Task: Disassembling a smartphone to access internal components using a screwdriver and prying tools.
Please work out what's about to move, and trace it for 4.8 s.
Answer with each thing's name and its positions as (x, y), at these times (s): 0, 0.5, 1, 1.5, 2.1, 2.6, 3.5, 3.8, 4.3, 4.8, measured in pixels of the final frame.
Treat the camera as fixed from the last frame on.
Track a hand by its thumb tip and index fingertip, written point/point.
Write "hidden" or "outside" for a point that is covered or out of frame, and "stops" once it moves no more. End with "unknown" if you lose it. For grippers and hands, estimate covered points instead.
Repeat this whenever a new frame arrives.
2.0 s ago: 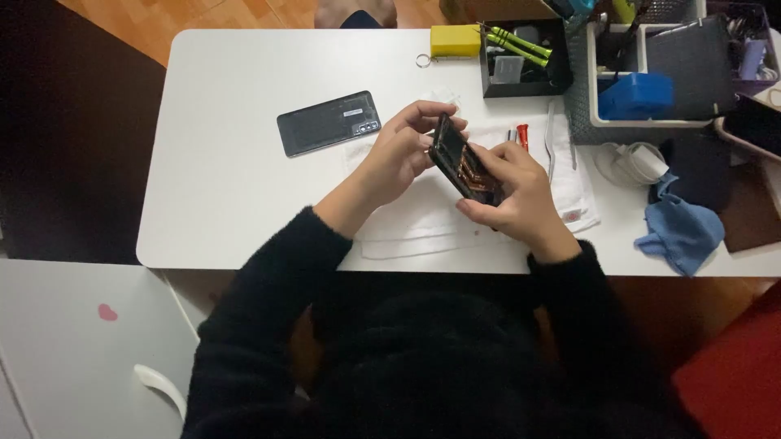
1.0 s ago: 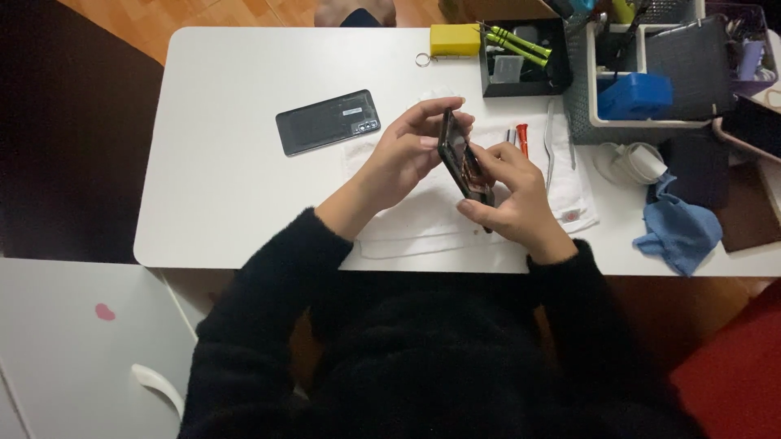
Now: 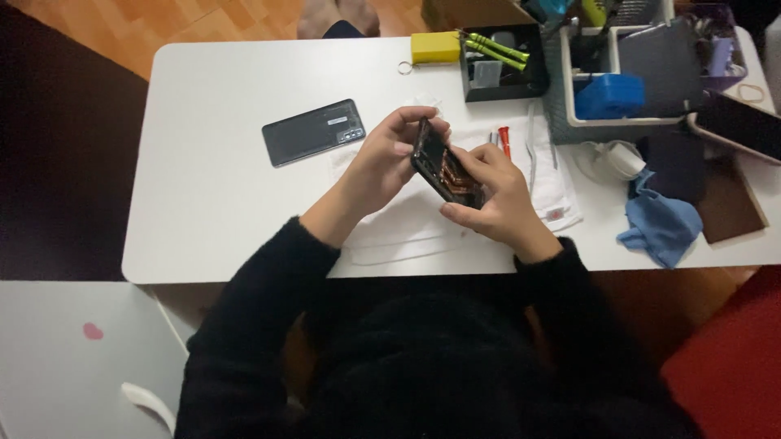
opened black smartphone with orange flex cables: (448, 169) (453, 172) (449, 170) (454, 169) (455, 165) (460, 163) (463, 171) (465, 164) (422, 134) (444, 137)
left hand: (411, 150)/(434, 109) (443, 172)/(440, 103) (444, 176)/(442, 108) (457, 190)/(436, 96) (464, 203)/(425, 98) (479, 222)/(436, 105) (478, 228)/(448, 122) (486, 221)/(444, 112) (452, 154)/(372, 85) (416, 129)/(384, 112)
right hand: (439, 209)/(453, 144) (449, 198)/(453, 153) (444, 194)/(454, 151) (469, 172)/(447, 147) (483, 158)/(453, 145) (481, 156)/(453, 145) (489, 154)/(452, 148) (491, 151)/(444, 146) (460, 185)/(458, 148) (482, 158)/(508, 113)

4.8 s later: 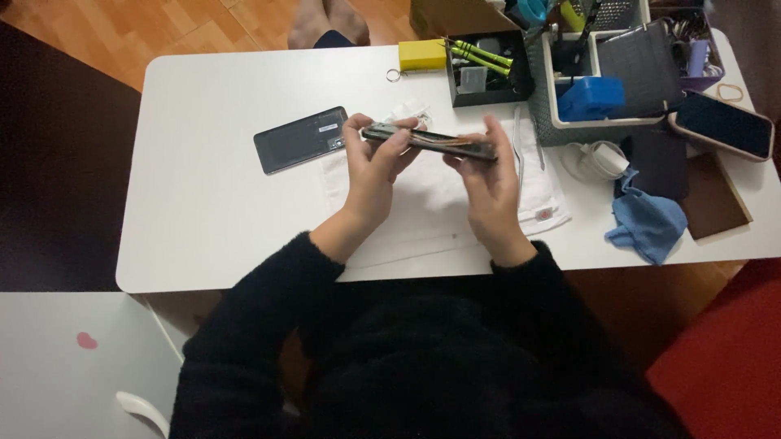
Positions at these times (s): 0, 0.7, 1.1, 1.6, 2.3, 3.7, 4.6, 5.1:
opened black smartphone with orange flex cables: (430, 141) (474, 148) (466, 170) (451, 185) (453, 195) (442, 186) (443, 184) (446, 193)
left hand: (402, 134)/(371, 118) (455, 177)/(444, 148) (458, 210)/(454, 159) (463, 212)/(451, 162) (464, 229)/(456, 163) (460, 222)/(453, 150) (461, 215)/(449, 149) (465, 225)/(453, 153)
right hand: (466, 161)/(491, 117) (510, 166)/(542, 110) (507, 174)/(502, 125) (478, 192)/(480, 133) (500, 191)/(479, 145) (494, 190)/(480, 128) (476, 207)/(473, 132) (485, 193)/(471, 146)

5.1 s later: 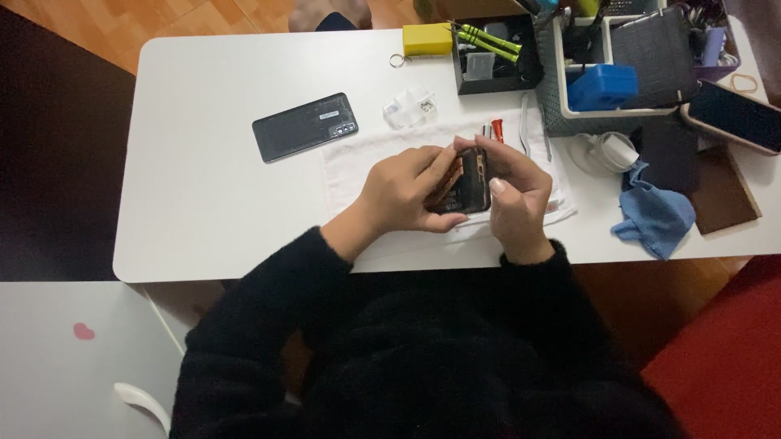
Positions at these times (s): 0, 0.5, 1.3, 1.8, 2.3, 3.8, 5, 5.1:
opened black smartphone with orange flex cables: (450, 185) (451, 188) (456, 194) (442, 181) (443, 184) (439, 189) (435, 193) (435, 194)
right hand: (491, 186)/(477, 137) (495, 178)/(477, 143) (502, 162)/(484, 151) (476, 192)/(471, 128) (471, 212)/(476, 138) (466, 197)/(464, 144) (459, 201)/(457, 147) (460, 201)/(457, 148)

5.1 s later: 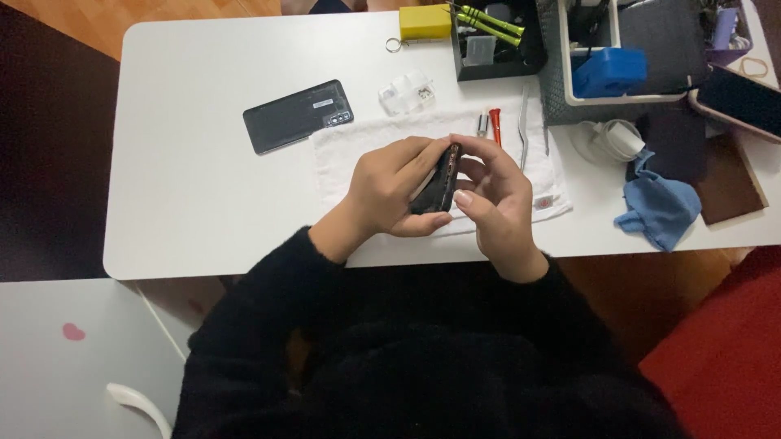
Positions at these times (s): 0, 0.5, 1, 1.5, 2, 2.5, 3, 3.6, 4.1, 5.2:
opened black smartphone with orange flex cables: (433, 187) (437, 191) (439, 191) (437, 190) (439, 188) (451, 199) (459, 181) (457, 163) (447, 175) (422, 172)
left hand: (457, 217)/(453, 138) (459, 222)/(454, 141) (465, 222)/(457, 139) (465, 220)/(455, 136) (467, 217)/(454, 134) (475, 234)/(468, 144) (483, 207)/(471, 134) (490, 173)/(471, 120) (484, 191)/(463, 130) (471, 188)/(487, 107)
right hand: (460, 194)/(457, 138) (465, 189)/(462, 141) (468, 179)/(462, 141) (469, 177)/(462, 142) (469, 175)/(464, 140) (484, 149)/(472, 152) (486, 141)/(470, 124) (487, 150)/(479, 119) (480, 164)/(468, 127) (455, 168)/(465, 142)

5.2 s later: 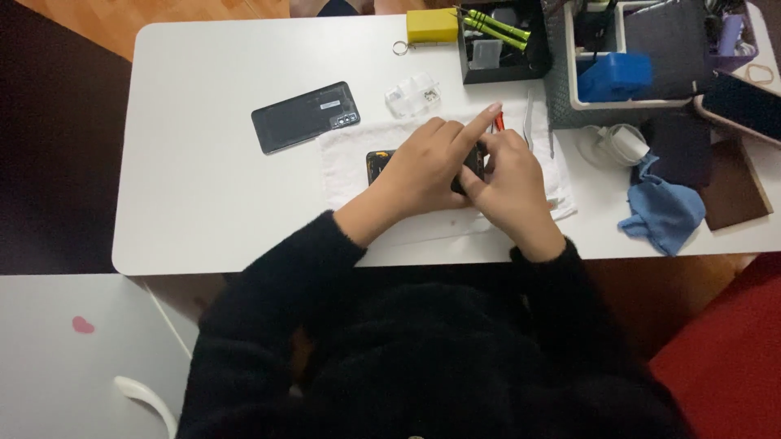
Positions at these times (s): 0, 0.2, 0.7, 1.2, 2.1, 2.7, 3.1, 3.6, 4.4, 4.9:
opened black smartphone with orange flex cables: (427, 172) (439, 174) (441, 175) (441, 173) (444, 182) (423, 159) (405, 166) (401, 175) (390, 179) (388, 180)
left hand: (476, 189)/(493, 108) (446, 207)/(479, 119) (423, 209)/(429, 148) (420, 207)/(431, 146) (419, 216)/(428, 152) (408, 104)/(407, 102) (410, 103)/(408, 102) (437, 149)/(407, 125) (425, 171)/(436, 107) (427, 170)/(435, 110)
right hand: (460, 169)/(470, 143) (473, 168)/(483, 141) (477, 172)/(487, 145) (461, 165)/(470, 144) (454, 117)/(471, 168) (464, 121)/(461, 166) (443, 173)/(434, 184) (435, 192)/(424, 196) (423, 190)/(412, 201) (406, 198)/(406, 201)

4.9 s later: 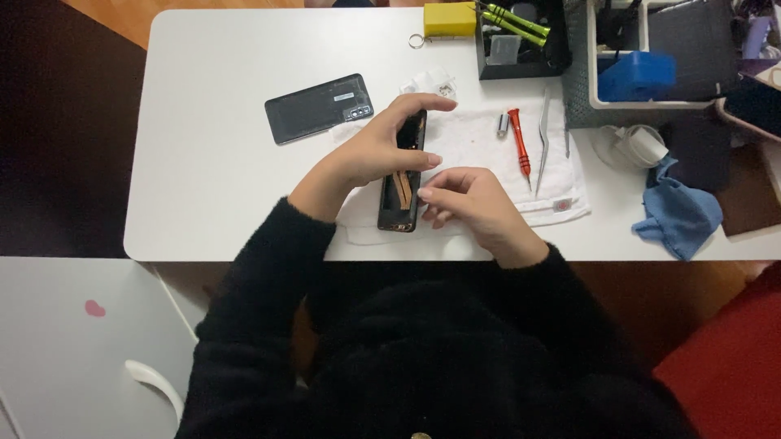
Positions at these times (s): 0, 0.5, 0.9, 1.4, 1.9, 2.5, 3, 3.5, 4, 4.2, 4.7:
opened black smartphone with orange flex cables: (402, 173) (402, 174) (402, 176) (409, 174) (415, 174) (420, 178) (432, 188) stops
left hand: (441, 165)/(451, 104) (438, 162)/(436, 119) (439, 167)/(440, 118) (442, 122)/(464, 113) (430, 115)/(466, 101) (448, 120)/(461, 102) (470, 143)/(471, 115) (437, 146)/(440, 126) (429, 170)/(437, 128) (424, 169)/(435, 130) (423, 161)/(437, 112)
right hand: (419, 193)/(418, 195) (420, 193)/(419, 195) (414, 189)/(414, 190) (423, 161)/(422, 169) (444, 132)/(454, 112) (465, 126)/(453, 119) (480, 148)/(479, 110) (454, 173)/(464, 139) (456, 170)/(462, 145) (455, 173)/(460, 145) (452, 170)/(461, 134)

